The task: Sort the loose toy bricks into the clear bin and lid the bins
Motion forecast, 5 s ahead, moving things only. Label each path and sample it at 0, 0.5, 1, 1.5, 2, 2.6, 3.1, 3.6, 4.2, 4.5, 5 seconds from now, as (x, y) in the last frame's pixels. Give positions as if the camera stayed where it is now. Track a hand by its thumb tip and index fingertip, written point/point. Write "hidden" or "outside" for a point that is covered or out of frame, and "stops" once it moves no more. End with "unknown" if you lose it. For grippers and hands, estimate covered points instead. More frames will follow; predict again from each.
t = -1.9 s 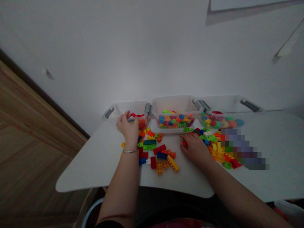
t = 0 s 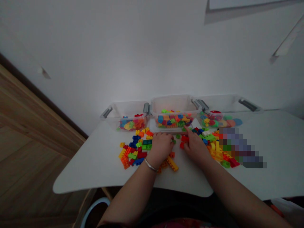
small green piece: hidden hidden (143, 112) (133, 116) hidden hidden hidden hidden hidden hidden hidden
small green piece: (178, 136) (178, 136) (178, 136) (178, 136) (178, 136) hidden hidden hidden hidden (131, 110) hidden
left hand: (173, 142)/(172, 140) (173, 144)/(173, 141) (144, 115)/(141, 109) (133, 118)/(131, 116) (134, 118)/(131, 114) (159, 126)/(162, 123) (173, 141)/(179, 139) (171, 144)/(171, 142) (155, 122)/(157, 116) (132, 111)/(131, 108) (133, 114)/(132, 110)
right hand: (185, 142)/(183, 126) (183, 140)/(181, 127) (183, 141)/(180, 130) (183, 142)/(180, 131) (183, 141)/(180, 131) (178, 146)/(175, 138) (180, 145)/(179, 131) stops

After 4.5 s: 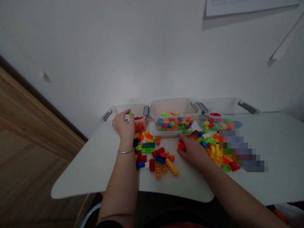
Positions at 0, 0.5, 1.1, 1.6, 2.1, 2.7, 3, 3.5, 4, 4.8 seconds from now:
small green piece: hidden hidden hidden hidden hidden hidden (176, 139) (172, 136) (138, 118) hidden
left hand: (131, 114)/(130, 111) (132, 117)/(131, 113) (164, 129)/(165, 125) (164, 137)/(165, 135) (166, 137)/(167, 137) (166, 138)/(168, 137) (174, 139)/(176, 137) (173, 139)/(172, 135) (137, 120)/(136, 116) (136, 118)/(133, 112)
right hand: (181, 148)/(178, 135) (181, 148)/(179, 135) (179, 142)/(180, 134) (186, 134)/(185, 130) (185, 134)/(185, 130) (185, 132)/(184, 131) (178, 140)/(177, 138) (181, 139)/(179, 134) (187, 138)/(187, 132) (187, 138)/(184, 131)

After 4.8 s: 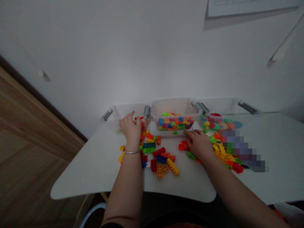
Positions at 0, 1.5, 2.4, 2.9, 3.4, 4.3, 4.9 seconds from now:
small green piece: hidden (179, 141) (129, 111) hidden hidden hidden hidden
left hand: (137, 118)/(134, 112) (176, 141)/(177, 140) (128, 113)/(128, 112) (137, 118)/(136, 117) (140, 119)/(135, 112) (177, 139)/(179, 134) (172, 136)/(173, 134)
right hand: (188, 138)/(185, 131) (178, 142)/(174, 139) (181, 140)/(180, 134) (182, 140)/(181, 133) (179, 141)/(179, 132) (183, 140)/(181, 134) (182, 140)/(181, 134)

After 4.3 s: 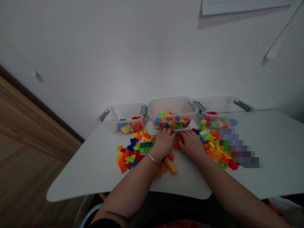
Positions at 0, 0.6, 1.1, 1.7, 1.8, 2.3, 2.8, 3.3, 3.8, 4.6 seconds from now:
small green piece: hidden hidden hidden (157, 121) (146, 114) (132, 117) hidden hidden hidden hidden
bunch of colorful bricks: (133, 153) (133, 153) (133, 153) (133, 153) (133, 153) (133, 153) (133, 153) (131, 154) (138, 152) (141, 152)
left hand: (174, 138)/(176, 133) (169, 135)/(170, 133) (166, 131)/(166, 131) (155, 124)/(156, 120) (144, 117)/(143, 113) (132, 118)/(131, 116) (138, 118)/(138, 115) (152, 145)/(147, 137) (137, 144)/(130, 140) (139, 141)/(133, 134)
right hand: (180, 139)/(178, 133) (179, 138)/(178, 132) (179, 139)/(178, 132) (179, 139)/(178, 132) (179, 139)/(178, 132) (179, 139)/(178, 132) (179, 139)/(178, 133) (173, 143)/(170, 138) (167, 157)/(160, 148) (159, 165)/(153, 160)

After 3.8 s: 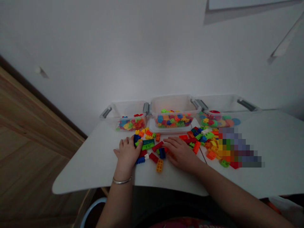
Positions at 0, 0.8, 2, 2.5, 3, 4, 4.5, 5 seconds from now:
blue brick: (162, 153) hidden (174, 148) stops
long dark red brick: (158, 146) hidden (170, 139) (170, 139) (170, 139) hidden hidden hidden
bunch of colorful bricks: (140, 149) (144, 148) (142, 143) (141, 144) (141, 143) (139, 140) stops
left hand: (139, 141)/(132, 137) (141, 138)/(135, 131) unknown
right hand: (169, 154)/(162, 146) (161, 162)/(154, 156) (150, 164)/(144, 157) (150, 163)/(143, 155) (142, 158)/(139, 155) (165, 143)/(159, 135) (173, 137)/(172, 131) (171, 135)/(170, 132)

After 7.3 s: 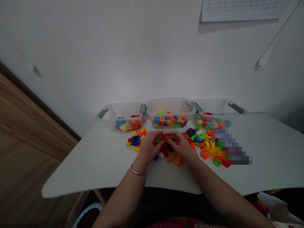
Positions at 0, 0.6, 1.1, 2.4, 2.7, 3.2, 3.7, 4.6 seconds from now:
dark red brick: (164, 137) (166, 137) (182, 108) hidden hidden hidden hidden hidden
blue brick: (171, 147) (171, 147) (171, 147) (171, 146) (171, 142) (171, 142) (185, 126) hidden
left hand: (163, 140)/(162, 132) (162, 140)/(164, 133) (163, 143)/(163, 136) (157, 140)/(158, 136) (160, 141)/(161, 136) (166, 144)/(169, 139) (164, 141)/(165, 135) (163, 140)/(162, 131)
right hand: (166, 140)/(167, 135) (167, 140)/(167, 135) (182, 111)/(182, 107) (170, 148)/(171, 144) (172, 144)/(172, 140) (172, 144)/(171, 140) (185, 131)/(189, 125) (175, 118)/(175, 114)

